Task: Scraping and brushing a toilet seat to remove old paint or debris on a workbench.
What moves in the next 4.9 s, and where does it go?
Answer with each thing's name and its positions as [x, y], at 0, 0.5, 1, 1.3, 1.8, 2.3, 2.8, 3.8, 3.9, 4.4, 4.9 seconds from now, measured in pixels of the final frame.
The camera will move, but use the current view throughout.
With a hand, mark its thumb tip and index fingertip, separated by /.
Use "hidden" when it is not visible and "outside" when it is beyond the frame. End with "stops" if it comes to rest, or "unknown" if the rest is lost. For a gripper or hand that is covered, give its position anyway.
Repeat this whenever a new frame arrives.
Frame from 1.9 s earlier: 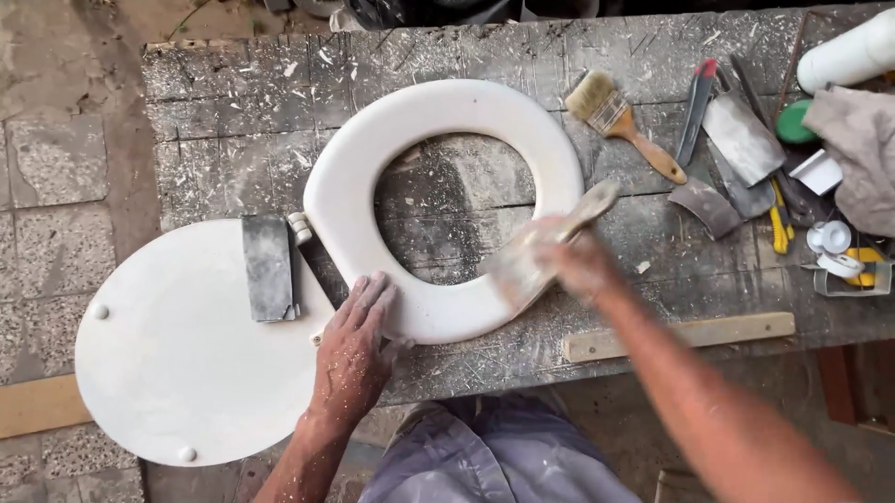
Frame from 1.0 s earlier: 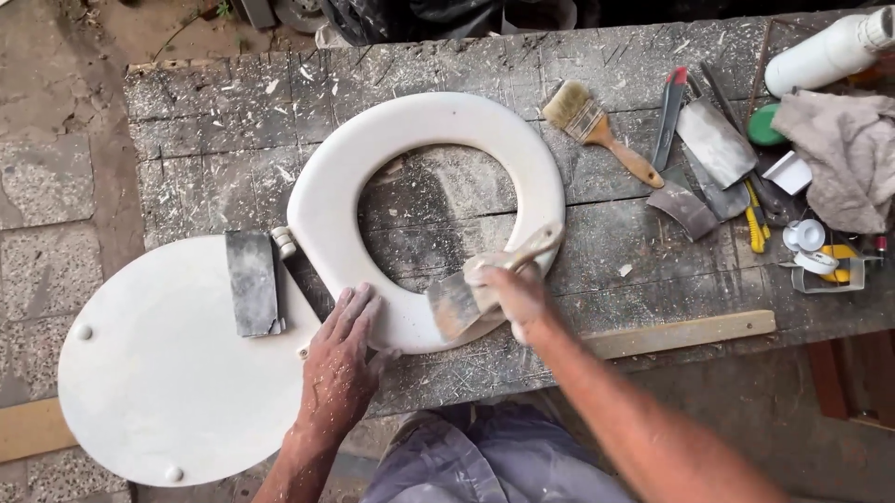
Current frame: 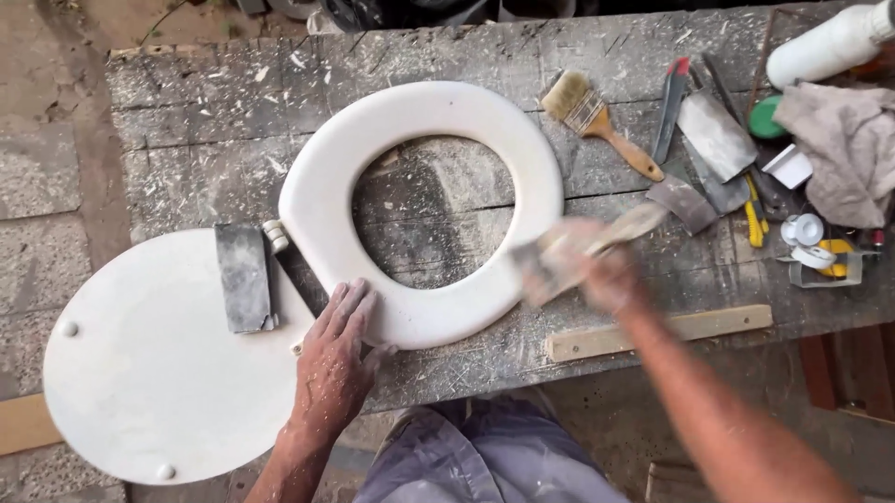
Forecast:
wide metal scraper with wooden handle: [576, 254] [588, 261] [522, 311] [619, 240] [574, 156] [465, 102] [403, 128] [388, 136] [414, 107] [419, 77] [416, 109]
left hand: [391, 347]/[371, 291] [387, 351]/[369, 293] [418, 341]/[400, 294] [395, 274]/[358, 230] [350, 196]/[320, 151] [366, 256]/[333, 213] [300, 270]/[209, 261] stops
right hand: [588, 272]/[532, 254] [572, 261]/[563, 238] [505, 324]/[500, 277] [606, 230]/[620, 201] [561, 142]/[577, 118] [434, 103]/[454, 80] [384, 122]/[391, 107] [370, 147]/[376, 126] [394, 119]/[399, 95] [381, 86]/[397, 70] [388, 118]/[401, 104]

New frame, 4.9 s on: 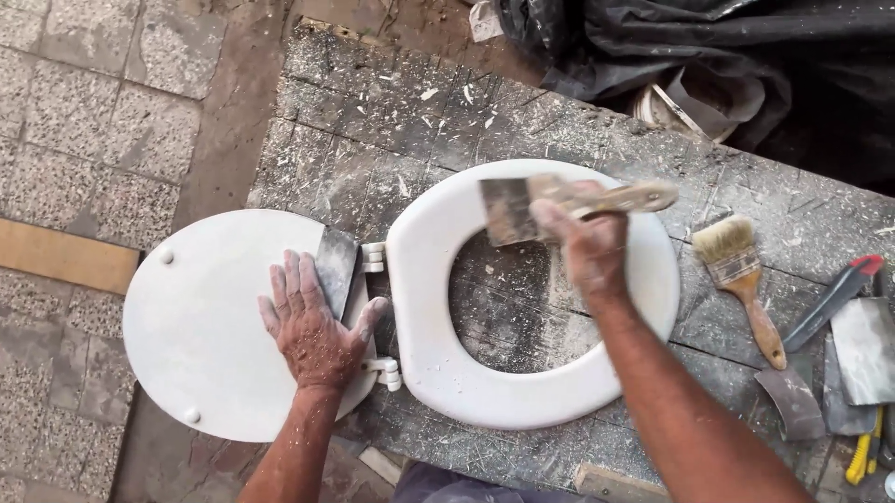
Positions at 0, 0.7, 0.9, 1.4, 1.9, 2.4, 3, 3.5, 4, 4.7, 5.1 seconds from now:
wide metal scraper with wooden handle: [562, 204] [566, 180] [492, 224] [513, 188] [465, 266] [450, 353] [462, 373] [520, 374] [431, 351] [416, 400] [439, 251]
left hand: [384, 302]/[306, 254] [383, 302]/[304, 255] [382, 301]/[304, 255] [371, 298]/[301, 257] [370, 297]/[303, 257] [371, 295]/[304, 254] [375, 299]/[299, 259] [405, 410]/[409, 418] [434, 392]/[435, 370] [411, 397]/[431, 367] [394, 393]/[425, 374]
right hand: [531, 202]/[549, 190] [541, 175]/[556, 172] [449, 228]/[470, 214] [481, 190]/[487, 181] [447, 270]/[456, 264] [446, 393]/[447, 378] [444, 408]/[455, 389] [503, 401]/[493, 347] [409, 370]/[409, 336] [398, 437]/[406, 419] [417, 271]/[427, 264]

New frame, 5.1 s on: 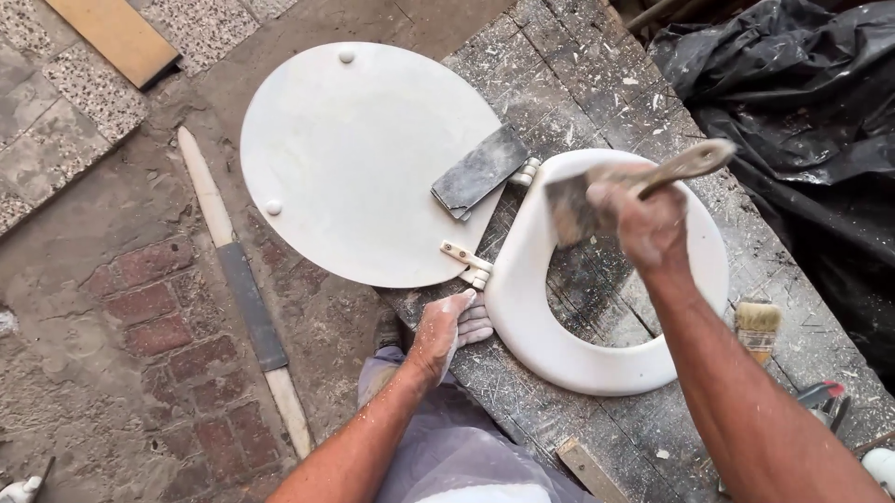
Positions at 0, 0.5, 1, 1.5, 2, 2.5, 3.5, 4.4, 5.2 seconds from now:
wide metal scraper with wooden handle: [622, 189] [590, 222] [599, 237] [609, 253] [741, 191] [665, 155] [594, 94] [585, 113] [605, 141]
left hand: [471, 291]/[487, 297] [472, 288]/[488, 297] [492, 305]/[493, 301] [492, 284]/[482, 305] [535, 160]/[517, 100] [533, 164]/[514, 104] [539, 156]/[514, 104] [537, 152]/[511, 104] [537, 169]/[522, 108]
right hand: [593, 194]/[594, 196] [572, 219]/[574, 211] [593, 237]/[573, 222] [599, 256]/[567, 246] [716, 177]/[725, 187] [641, 142]/[646, 137] [579, 107]/[585, 105] [554, 129]/[580, 132] [597, 134]/[593, 137]

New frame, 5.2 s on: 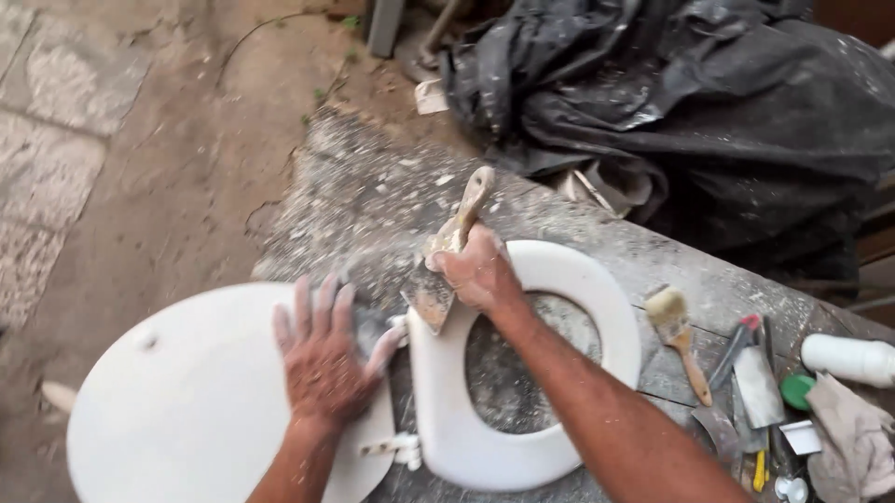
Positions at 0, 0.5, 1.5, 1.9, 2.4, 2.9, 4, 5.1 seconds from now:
wide metal scraper with wooden handle: [447, 254] [662, 255] [623, 232] [578, 226] [621, 246] [635, 249] [633, 270] [555, 257]
right hand: [436, 257]/[435, 252] [662, 244]/[662, 246] [626, 233]/[627, 237] [586, 224]/[589, 221] [610, 242]/[613, 246] [622, 243]/[639, 248] [629, 263]/[638, 269] [550, 256]/[548, 262]

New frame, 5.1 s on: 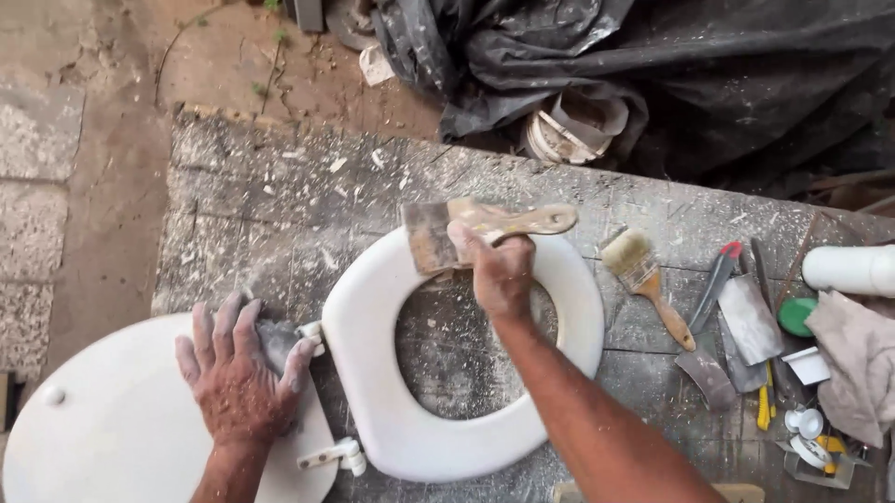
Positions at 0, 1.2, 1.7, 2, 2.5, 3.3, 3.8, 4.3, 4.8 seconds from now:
wide metal scraper with wooden handle: [478, 229] [500, 217] [472, 250] [479, 225] [517, 386] [590, 286] [495, 251] [530, 221] [408, 294]
left hand: [305, 343]/[252, 301] [312, 339]/[255, 300] [312, 339]/[253, 301] [310, 341]/[253, 302] [304, 358]/[245, 291] [424, 266]/[405, 204] [373, 227]/[365, 184] [333, 269]/[304, 169] [324, 266]/[303, 169]
right hand: [472, 229]/[473, 236] [465, 226]/[475, 215] [446, 253]/[452, 242] [437, 232]/[449, 219] [505, 395]/[491, 368] [560, 296]/[579, 294] [478, 254]/[496, 264] [494, 231]/[498, 241] [392, 304]/[415, 298]

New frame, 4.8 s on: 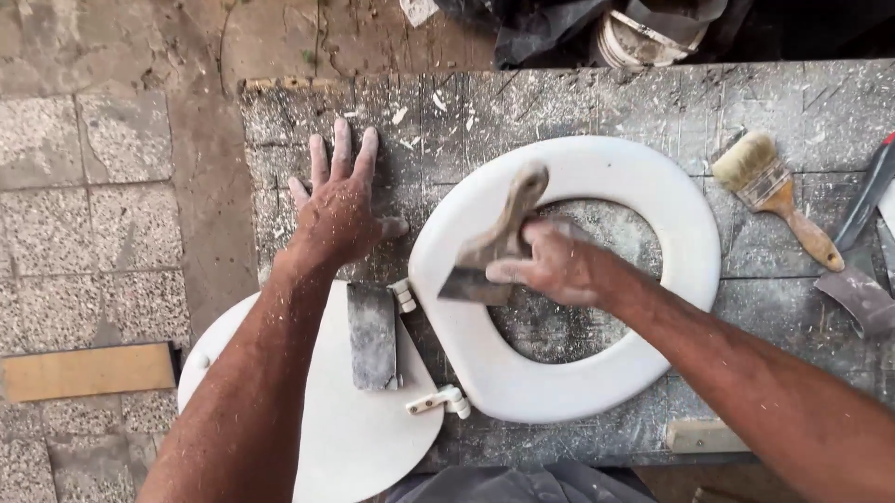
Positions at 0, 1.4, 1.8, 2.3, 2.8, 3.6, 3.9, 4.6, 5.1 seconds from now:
wide metal scraper with wooden handle: [495, 247] [740, 159] [626, 161] [576, 151] [563, 125] [572, 124] [723, 32] [733, 117] [672, 111]
left hand: [405, 230]/[370, 134] [457, 271]/[414, 263] [463, 259]/[418, 266] [346, 158]/[286, 117] [334, 151]/[280, 114] [328, 151]/[271, 112] [321, 150]/[270, 113] [337, 144]/[285, 109] [350, 143]/[298, 108]
right hand: [480, 259]/[502, 251] [716, 176]/[735, 133] [603, 168]/[611, 127] [557, 159]/[563, 115] [542, 121]/[552, 108] [566, 112]/[568, 104] [709, 25]/[693, 16] [744, 96]/[718, 91] [664, 92]/[651, 91]

